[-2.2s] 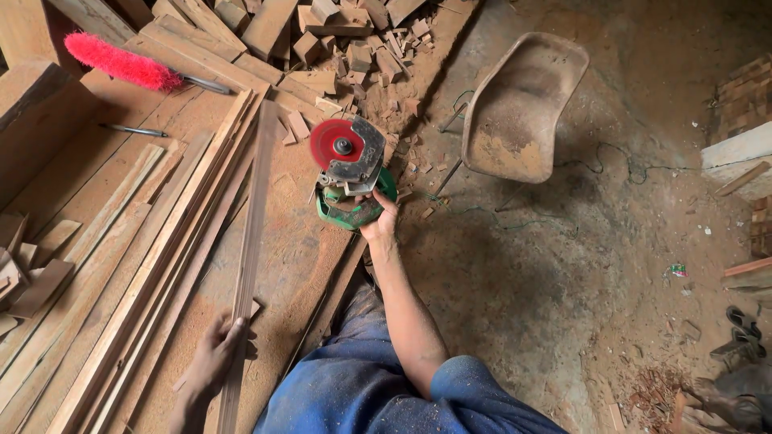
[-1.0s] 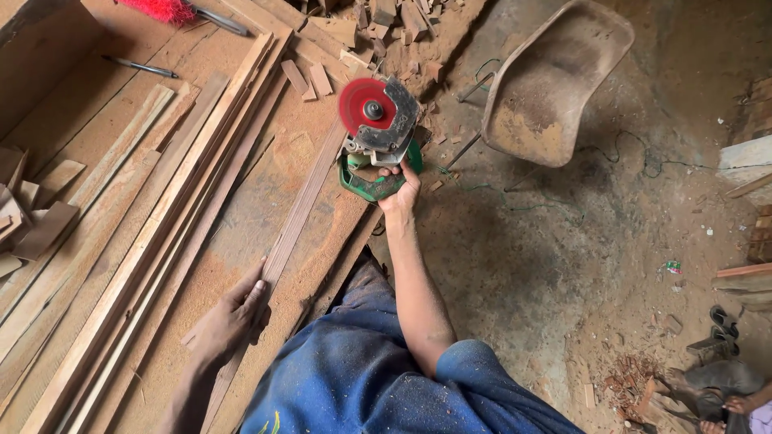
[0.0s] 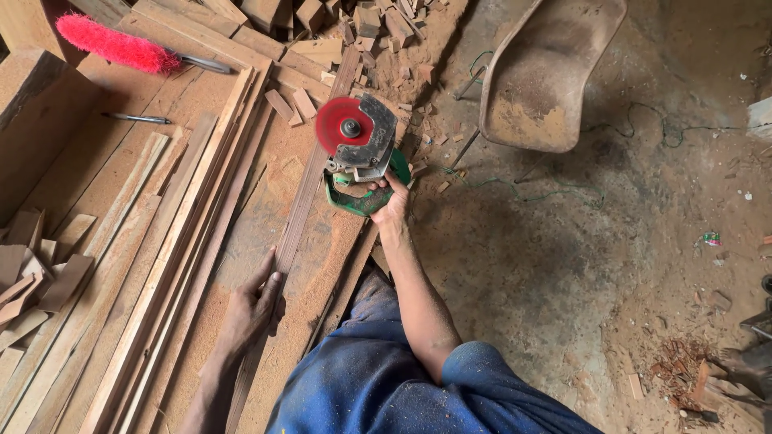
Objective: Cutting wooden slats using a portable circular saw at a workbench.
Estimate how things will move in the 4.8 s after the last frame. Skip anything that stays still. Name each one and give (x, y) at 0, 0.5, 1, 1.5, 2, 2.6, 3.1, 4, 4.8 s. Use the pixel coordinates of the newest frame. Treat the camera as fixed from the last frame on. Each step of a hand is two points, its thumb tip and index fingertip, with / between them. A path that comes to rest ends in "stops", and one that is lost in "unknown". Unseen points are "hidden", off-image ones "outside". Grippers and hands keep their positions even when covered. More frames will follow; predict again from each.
green circular saw with red blade: (362, 153) (362, 152) (360, 152) (359, 151) (356, 151) (354, 152) (362, 152) (287, 180) (283, 164)
long brown wooden slat: (289, 241) (286, 250) (285, 253) (287, 252) (285, 250) (279, 260) (252, 298) (168, 309) (202, 342)
left hand: (280, 276)/(273, 251) (278, 289)/(269, 264) (276, 299)/(265, 275) (275, 309)/(261, 285) (270, 321)/(255, 299) (262, 336)/(247, 314) (224, 370)/(224, 348) (148, 345)/(162, 322) (184, 357)/(197, 333)
right hand: (387, 168)/(388, 169) (387, 169)/(388, 168) (386, 168)/(387, 168) (386, 168)/(386, 167) (384, 168)/(382, 168) (381, 168)/(379, 167) (390, 167)/(387, 163) (301, 172)/(290, 132) (298, 149)/(297, 125)

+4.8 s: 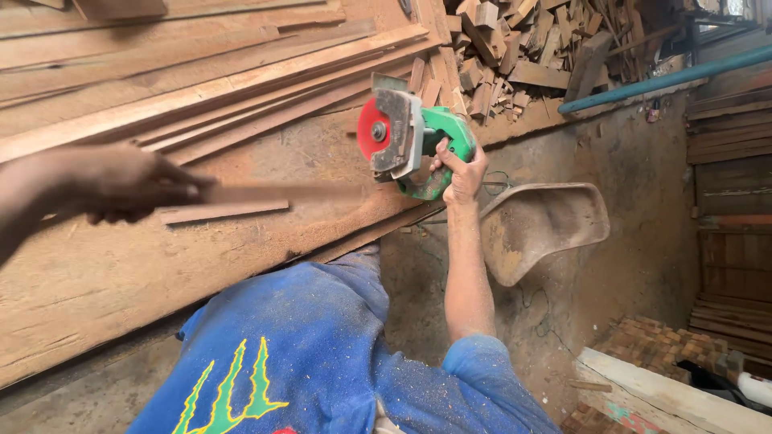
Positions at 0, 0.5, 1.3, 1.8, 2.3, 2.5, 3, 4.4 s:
green circular saw with red blade: (413, 140) (446, 161) (433, 189) (433, 194) (430, 197) (429, 195) (429, 195) (404, 182)
long brown wooden slat: (211, 194) (230, 189) (370, 188) (380, 189) (377, 197) (373, 196) (356, 205) (226, 165)
left hand: (194, 193)/(205, 180) (225, 193)/(231, 177) (391, 183)/(394, 169) (399, 186)/(402, 173) (390, 197)/(394, 178) (382, 199)/(386, 178) (366, 209)/(370, 185) (265, 160)/(272, 149)
right hand: (440, 145)/(450, 131) (466, 190)/(459, 182) (443, 217)/(439, 213) (435, 220)/(432, 219) (434, 222)/(432, 222) (434, 221)/(432, 222) (433, 221)/(431, 221) (424, 196)/(438, 162)

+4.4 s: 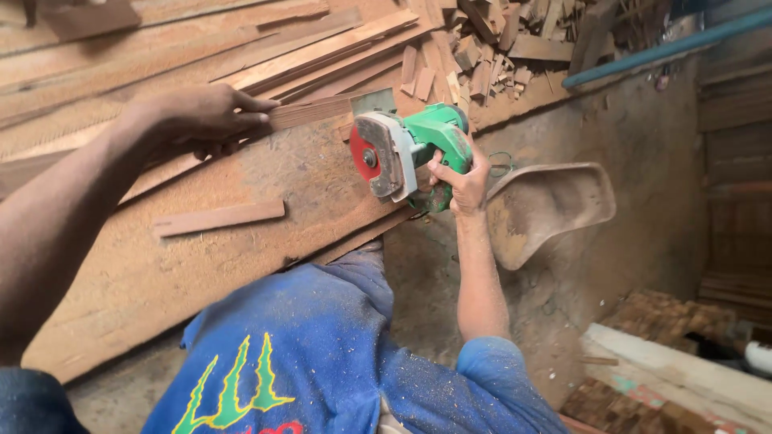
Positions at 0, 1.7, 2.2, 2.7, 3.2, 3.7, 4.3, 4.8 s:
green circular saw with red blade: (410, 149) (442, 90) (400, 96) (414, 112) (414, 128) (411, 124) (412, 121) (418, 116)
long brown wooden slat: (223, 130) hidden outside (264, 130) (338, 123) (349, 117) (344, 119) (339, 122)
right hand: (431, 164)/(446, 128) (475, 102)/(471, 100) (413, 129)/(410, 116) (419, 145)/(417, 141) (419, 157)/(414, 159) (415, 153)/(413, 153) (415, 152)/(414, 154) (420, 150)/(418, 149)

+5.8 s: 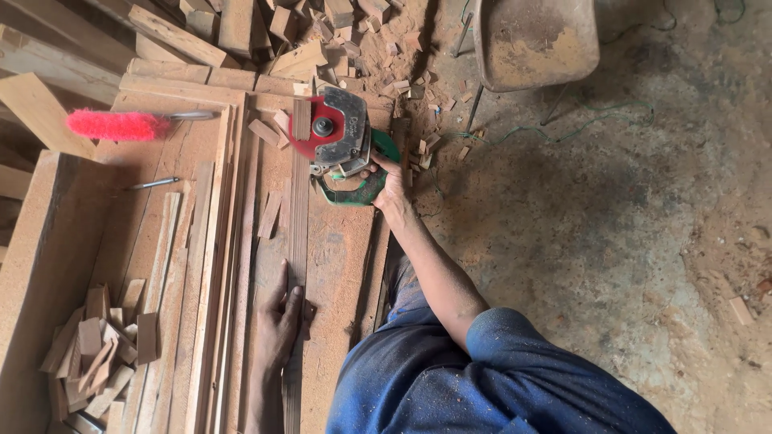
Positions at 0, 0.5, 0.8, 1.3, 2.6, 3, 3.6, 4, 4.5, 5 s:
green circular saw with red blade: (341, 142) (352, 146) (328, 162) (286, 224) (313, 144) (347, 137) (353, 154) (355, 160) stops
long brown wooden slat: (297, 265) (229, 333) (218, 334) (215, 348) hidden hidden (297, 284) (300, 253) (301, 256) (301, 263)
left hand: (299, 293)/(282, 265) (243, 331)/(242, 308) (220, 327)/(224, 310) (211, 331)/(217, 313) (138, 419)/(151, 394) unknown
right hand: (374, 152)/(373, 155) (384, 153)/(376, 148) (362, 149)/(358, 145) (295, 213)/(279, 193) (349, 131)/(343, 133) (381, 140)/(375, 140) (384, 158)/(381, 159) (382, 167)/(382, 164) stops

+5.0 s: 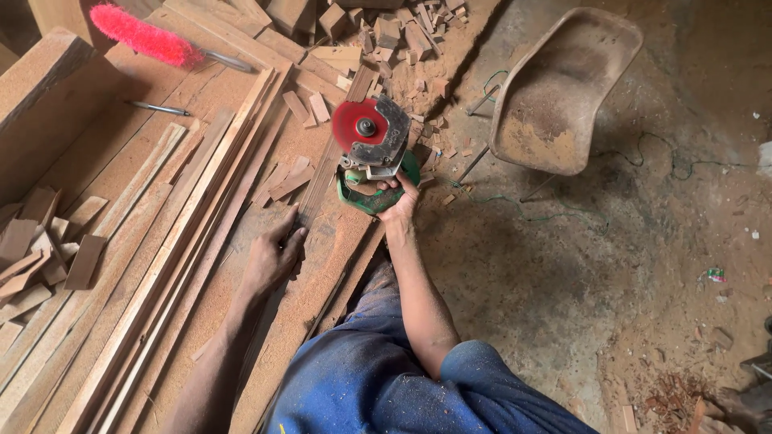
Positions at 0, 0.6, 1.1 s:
long brown wooden slat: (299, 229) (293, 243) (290, 264)
left hand: (305, 231)/(296, 206) (301, 250)/(291, 222) (295, 276)/(286, 249)

